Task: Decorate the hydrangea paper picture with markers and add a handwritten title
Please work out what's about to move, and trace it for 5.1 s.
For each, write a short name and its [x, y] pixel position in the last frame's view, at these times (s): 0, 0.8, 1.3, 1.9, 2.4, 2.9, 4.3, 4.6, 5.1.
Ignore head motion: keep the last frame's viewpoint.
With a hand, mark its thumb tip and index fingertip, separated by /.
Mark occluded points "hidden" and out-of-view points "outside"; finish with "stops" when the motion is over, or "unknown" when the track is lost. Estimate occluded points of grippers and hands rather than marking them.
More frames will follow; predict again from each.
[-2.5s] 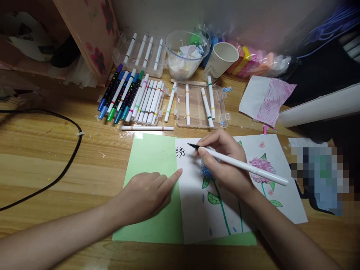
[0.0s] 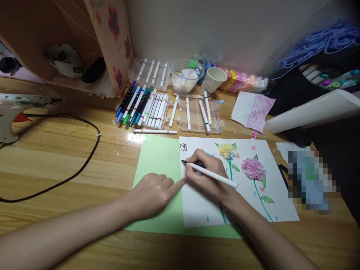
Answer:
white marker with black tip: [209, 173] [210, 175] [211, 175] [212, 173] [211, 172] [212, 177] [214, 174] [216, 174] [219, 169]
right hand: [192, 167]/[192, 168] [192, 169]/[195, 171] [193, 171]/[193, 172] [194, 167]/[195, 169] [193, 164]/[194, 166] [195, 169]/[197, 173] [196, 167]/[200, 171] [196, 168]/[198, 172] [197, 165]/[201, 167]

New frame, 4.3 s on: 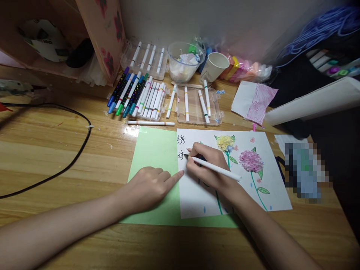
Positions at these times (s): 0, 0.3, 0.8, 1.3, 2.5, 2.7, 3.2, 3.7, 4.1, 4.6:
white marker with black tip: [212, 167] [214, 167] [217, 162] [210, 164] [208, 195] [208, 194] [208, 196] [209, 193] [210, 198] [209, 200]
left hand: [164, 179]/[181, 173] [165, 180]/[182, 173] [165, 180]/[181, 173] [165, 180]/[181, 173] [175, 200]/[182, 195] [174, 199]/[182, 194] [173, 199]/[184, 193] [173, 199]/[185, 193] [174, 198]/[182, 195] [174, 198]/[179, 196]
right hand: [193, 160]/[197, 164] [193, 161]/[195, 165] [195, 157]/[198, 160] [192, 156]/[197, 159] [191, 177]/[188, 183] [191, 177]/[189, 184] [192, 176]/[191, 184] [192, 175]/[192, 183] [192, 180]/[192, 188] [190, 180]/[191, 191]

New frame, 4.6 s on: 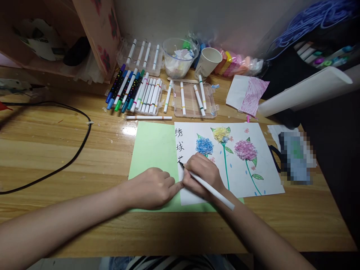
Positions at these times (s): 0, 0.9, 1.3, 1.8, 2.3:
white marker with black tip: [206, 185] [210, 186] [209, 185] [210, 185] [214, 187]
left hand: [174, 187]/[178, 185] [173, 186]/[184, 181] [172, 186]/[184, 182] [173, 186]/[183, 183] [171, 187]/[186, 181]
right hand: [188, 169]/[189, 179] [191, 168]/[193, 177] [190, 170]/[192, 179] [191, 169]/[193, 179] [193, 170]/[197, 179]

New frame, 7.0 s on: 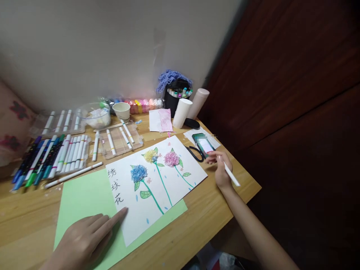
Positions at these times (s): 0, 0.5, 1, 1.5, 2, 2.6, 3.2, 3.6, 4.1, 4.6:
white marker with black tip: [228, 170] [139, 197] [140, 210] [139, 210] [140, 210] [139, 210] [160, 189] [171, 181] [151, 174] [115, 163]
left hand: [111, 229]/[126, 209] [113, 234]/[124, 212] [115, 233]/[123, 211] [115, 233]/[124, 211] [115, 233]/[124, 211] [115, 234]/[124, 211] [115, 245]/[127, 219] [115, 249]/[125, 226] [110, 250]/[121, 230] [111, 239]/[120, 226]
right hand: [217, 156]/[208, 154] [125, 198]/[122, 192] [128, 204]/[123, 209] [127, 205]/[123, 211] [126, 206]/[123, 211] [126, 206]/[122, 212] [147, 179]/[147, 178] [158, 168]/[158, 169] [134, 171]/[132, 169] [98, 171]/[109, 170]

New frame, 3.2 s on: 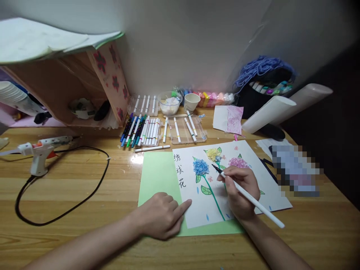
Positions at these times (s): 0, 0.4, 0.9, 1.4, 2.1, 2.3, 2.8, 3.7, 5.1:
white marker with black tip: [246, 195] [267, 193] [238, 175] [189, 148] [189, 150] [189, 150] [191, 148] [304, 203] [278, 178]
hydrangea picture on white paper: [227, 181] [227, 181] [227, 181] [227, 181] [227, 181] [227, 181] [227, 181] [222, 182] [197, 143]
left hand: [181, 219]/[191, 202] [183, 221]/[189, 207] [181, 220]/[188, 209] [182, 212]/[185, 204] [182, 210]/[185, 202] [182, 210]/[185, 201] [182, 210]/[185, 201] [167, 199]/[172, 205] [144, 174]/[138, 183]
right hand: [226, 177]/[227, 176] [246, 171]/[244, 172] [216, 163]/[212, 160] [173, 150]/[181, 152] [174, 152]/[183, 156] [176, 152]/[183, 156] [177, 150]/[183, 153] [282, 184]/[280, 181] [256, 167]/[262, 167]

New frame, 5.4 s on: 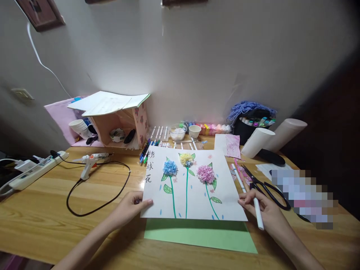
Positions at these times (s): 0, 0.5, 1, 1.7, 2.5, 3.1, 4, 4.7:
white marker with black tip: [258, 210] [255, 227] [268, 213] [230, 177] stops
hydrangea picture on white paper: [191, 182] [187, 204] [184, 202] [183, 190] stops
left hand: [154, 199]/[151, 209] [148, 225]/[132, 234] [184, 222]/[183, 228] [199, 214]/[205, 203] [203, 216]/[206, 206] [203, 214]/[206, 206] stops
right hand: [238, 200]/[247, 204] [236, 221]/[244, 224] [250, 199]/[242, 199] [213, 171]/[220, 174] [214, 172]/[217, 173] [214, 169]/[221, 177] [214, 170]/[221, 178] [215, 172]/[221, 179]

